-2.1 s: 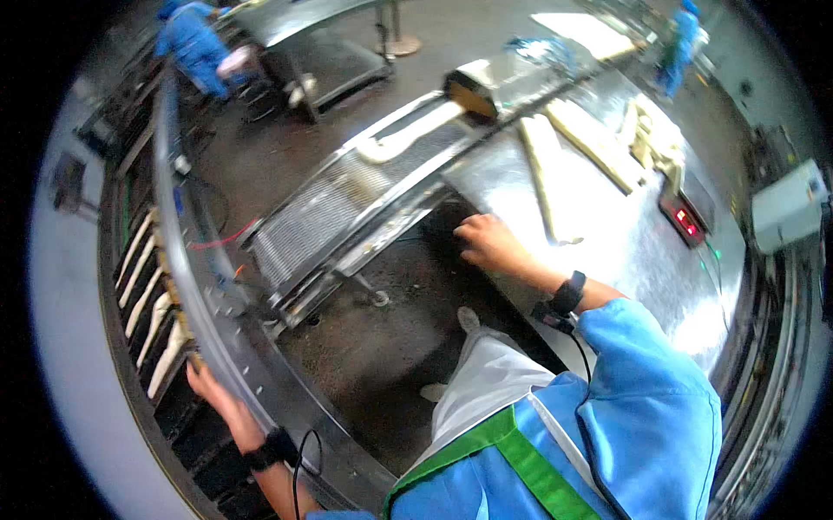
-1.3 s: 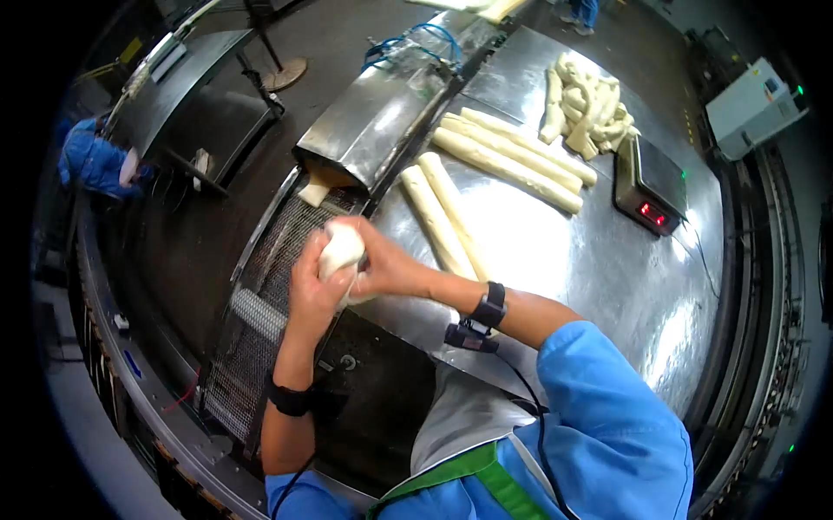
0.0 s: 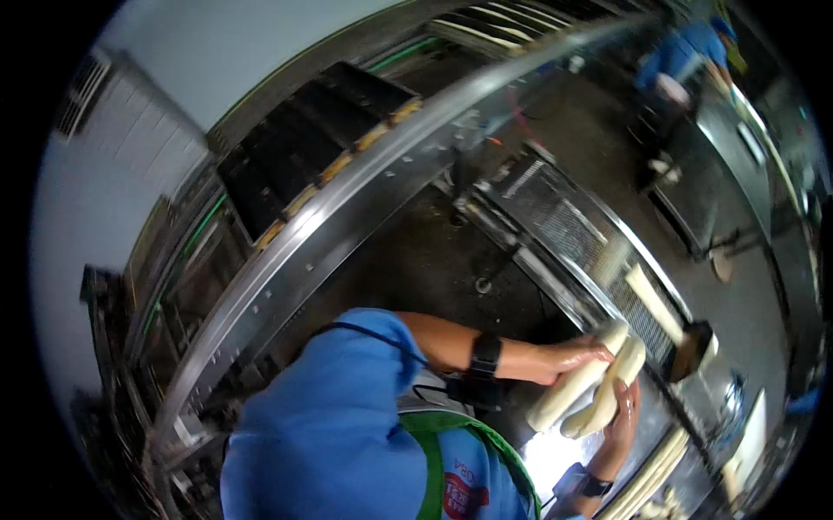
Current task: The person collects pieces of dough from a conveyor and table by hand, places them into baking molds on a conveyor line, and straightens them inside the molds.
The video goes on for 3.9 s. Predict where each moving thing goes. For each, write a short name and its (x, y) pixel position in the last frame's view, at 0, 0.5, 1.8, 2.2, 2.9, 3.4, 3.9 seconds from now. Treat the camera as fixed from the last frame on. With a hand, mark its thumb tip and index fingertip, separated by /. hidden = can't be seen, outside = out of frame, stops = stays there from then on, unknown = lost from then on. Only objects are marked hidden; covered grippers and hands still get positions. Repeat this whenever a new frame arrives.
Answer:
long pale dough log: (577, 377) (279, 150) (346, 124) hidden hidden hidden hidden
long pale dough log: (612, 387) (319, 102) (369, 97) hidden hidden hidden hidden
long pale dough log: (655, 305) (655, 305) (588, 227) (739, 448) hidden hidden hidden
long pale dough log: hidden hidden (682, 320) (685, 323) (696, 477) (651, 500) hidden
left hand: (612, 356)/(618, 349) (269, 139)/(281, 140) (409, 120)/(406, 99) (651, 298)/(671, 290) (681, 475)/(692, 468) (642, 471)/(641, 459) (646, 475)/(642, 470)
right hand: (621, 383)/(623, 364) (301, 95)/(301, 105) (624, 258)/(631, 255) (752, 463)/(760, 461) (714, 489)/(722, 491) (653, 487)/(645, 497) (640, 488)/(652, 481)

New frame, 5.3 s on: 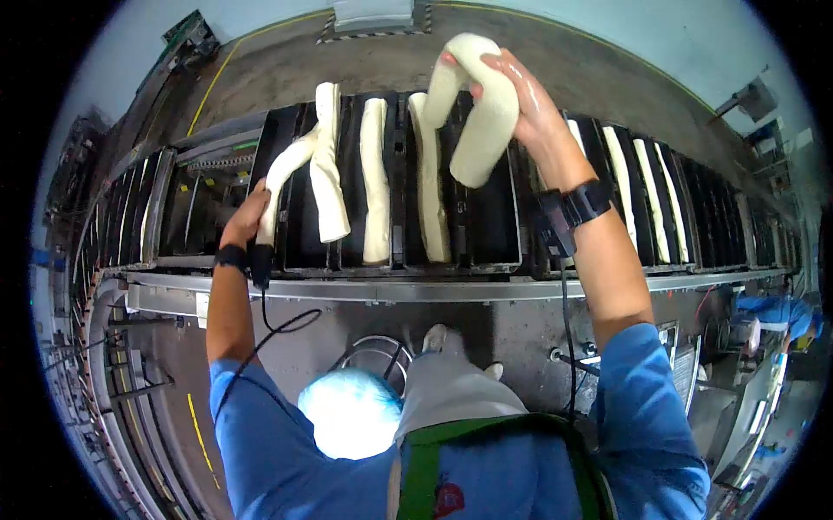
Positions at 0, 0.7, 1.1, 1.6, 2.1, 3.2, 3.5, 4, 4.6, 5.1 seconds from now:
long pale dough log: (282, 169) (306, 179) (316, 188) (282, 178) (274, 166) (273, 167) hidden hidden hidden hidden
long pale dough log: (484, 84) (520, 164) (519, 160) (519, 160) (519, 160) (519, 160) (519, 160) hidden hidden hidden
bent dough piece: hidden hidden hidden hidden hidden (695, 340) (695, 340) (695, 340) (690, 336) (746, 367)
bunch of dough strips: hidden hidden hidden hidden hidden (688, 430) (688, 430) (694, 404) (671, 448) (682, 457)
left hand: (271, 193)/(280, 182) (304, 193)/(306, 176) (321, 204)/(307, 179) (293, 244)/(278, 213) (270, 246)/(267, 231) (294, 228)/(303, 202) (455, 182)/(460, 157) (691, 335)/(692, 325) (682, 333)/(679, 330) (744, 362)/(742, 357)
right hand: (490, 62)/(475, 59) (508, 202)/(523, 191) (344, 144)/(332, 138) (285, 152)/(271, 151) (328, 109)/(326, 107) (465, 233)/(464, 201) (628, 280)/(630, 269) (682, 433)/(693, 425) (670, 473)/(680, 466) (682, 473)/(682, 472)

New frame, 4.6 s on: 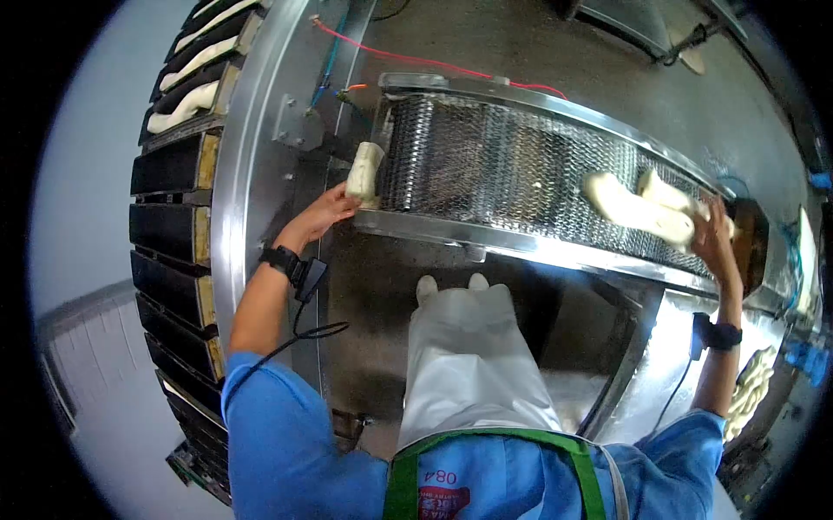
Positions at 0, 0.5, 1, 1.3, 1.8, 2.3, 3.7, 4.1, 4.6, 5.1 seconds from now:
bent dough piece: (364, 173) (294, 213) (773, 451) hidden hidden hidden hidden hidden hidden hidden
bunch of dough strips: (644, 211) (677, 228) (735, 493) (737, 469) (719, 484) (754, 461) hidden hidden hidden hidden
folded dough piece: hidden hidden hidden (752, 297) (752, 297) (752, 297) (747, 426) (765, 448) (729, 420) hidden
left hand: (357, 202)/(361, 187) (283, 212)/(306, 147) (756, 454)/(776, 417) (740, 473)/(744, 459) (727, 443)/(720, 442) (708, 308)/(706, 295) (743, 419)/(752, 397) (711, 377)/(712, 369) (697, 365)/(697, 359) (681, 340)/(682, 328)
right hand: (698, 236)/(699, 208) (715, 248)/(715, 228) (743, 480)/(778, 448) (714, 477)/(742, 458) (726, 492)/(735, 484) (753, 473)/(756, 476) (733, 420)/(744, 403) (757, 454)/(767, 459) (730, 411)/(739, 410) (689, 429)/(702, 421)

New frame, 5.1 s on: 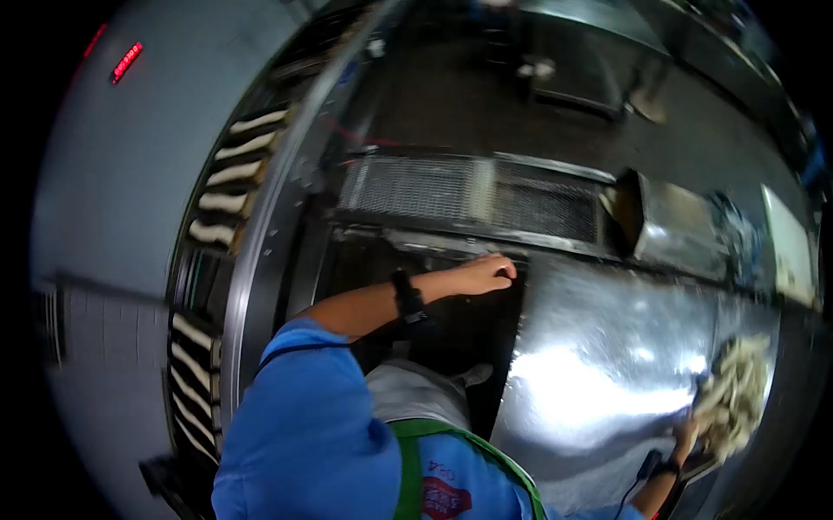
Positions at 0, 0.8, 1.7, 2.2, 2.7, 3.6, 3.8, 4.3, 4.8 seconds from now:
crumpled dough scrap: (608, 201) (608, 201) (531, 187) (571, 210) (529, 181) hidden (743, 425) hidden hidden
flat dough strip: hidden hidden hidden hidden hidden (610, 189) (610, 189) (577, 176) (573, 182)
left hand: (506, 284)/(510, 276) (271, 202)/(272, 194) (324, 171)/(328, 163) (359, 153)/(363, 147) (357, 156)/(363, 149) (397, 143)/(403, 136) (391, 143)/(396, 136) (295, 173)/(293, 160) (223, 211)/(223, 195)
right hand: (675, 418)/(691, 404) (546, 329)/(567, 304) (506, 166)/(525, 158) (577, 207)/(591, 183) (541, 186)/(556, 173) unknown

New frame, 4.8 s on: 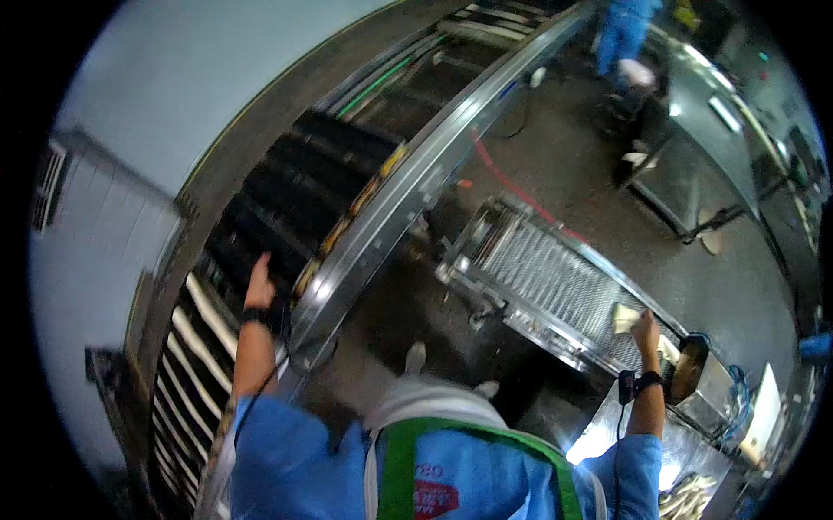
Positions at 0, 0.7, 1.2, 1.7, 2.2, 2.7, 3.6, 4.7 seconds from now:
flat dough strip: (638, 325) (698, 418) (712, 472) hidden outside hidden hidden hidden
thick pale dough log: hidden hidden (684, 377) (684, 377) (684, 377) (675, 342) (654, 295) outside
left hand: (268, 279)/(267, 257) (366, 144)/(371, 142) (532, 182)/(524, 175) (560, 219)/(549, 211) (599, 290)/(610, 274) (650, 330)/(647, 319) (610, 265)/(610, 263) (659, 337)/(671, 321)
right hand: (636, 326)/(643, 317) (694, 433)/(702, 427) unknown

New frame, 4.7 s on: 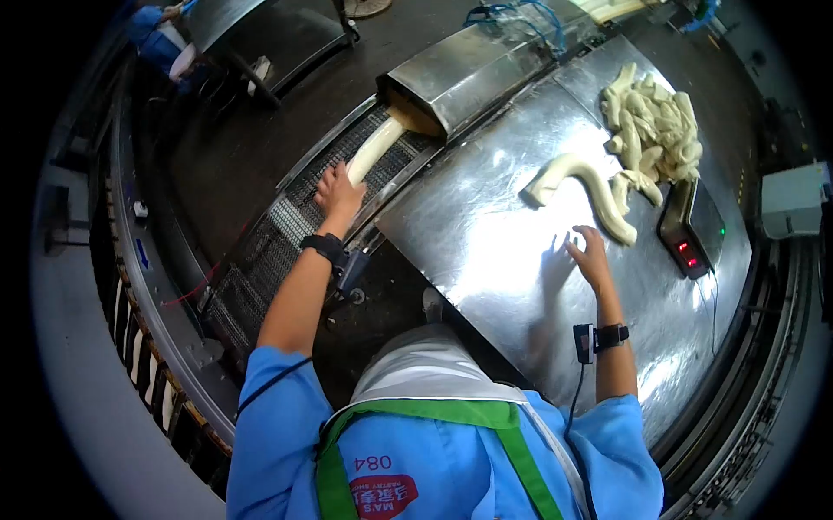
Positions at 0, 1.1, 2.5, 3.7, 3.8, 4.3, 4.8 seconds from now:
long pale dough log: (374, 149) (193, 424) stops
long pale dough log: hidden (310, 196) (215, 448) (219, 457) stops
long pale dough log: hidden hidden hidden (409, 321) (409, 321) (345, 422) outside
left hand: (362, 186)/(345, 164) (225, 414)/(220, 420) (262, 477)/(262, 479) outside outside outside outside
right hand: (567, 243)/(574, 227) (350, 150)/(339, 140) (225, 450)/(221, 450) (461, 358)/(447, 340) (468, 324)/(447, 306) (358, 432)/(340, 413) outside

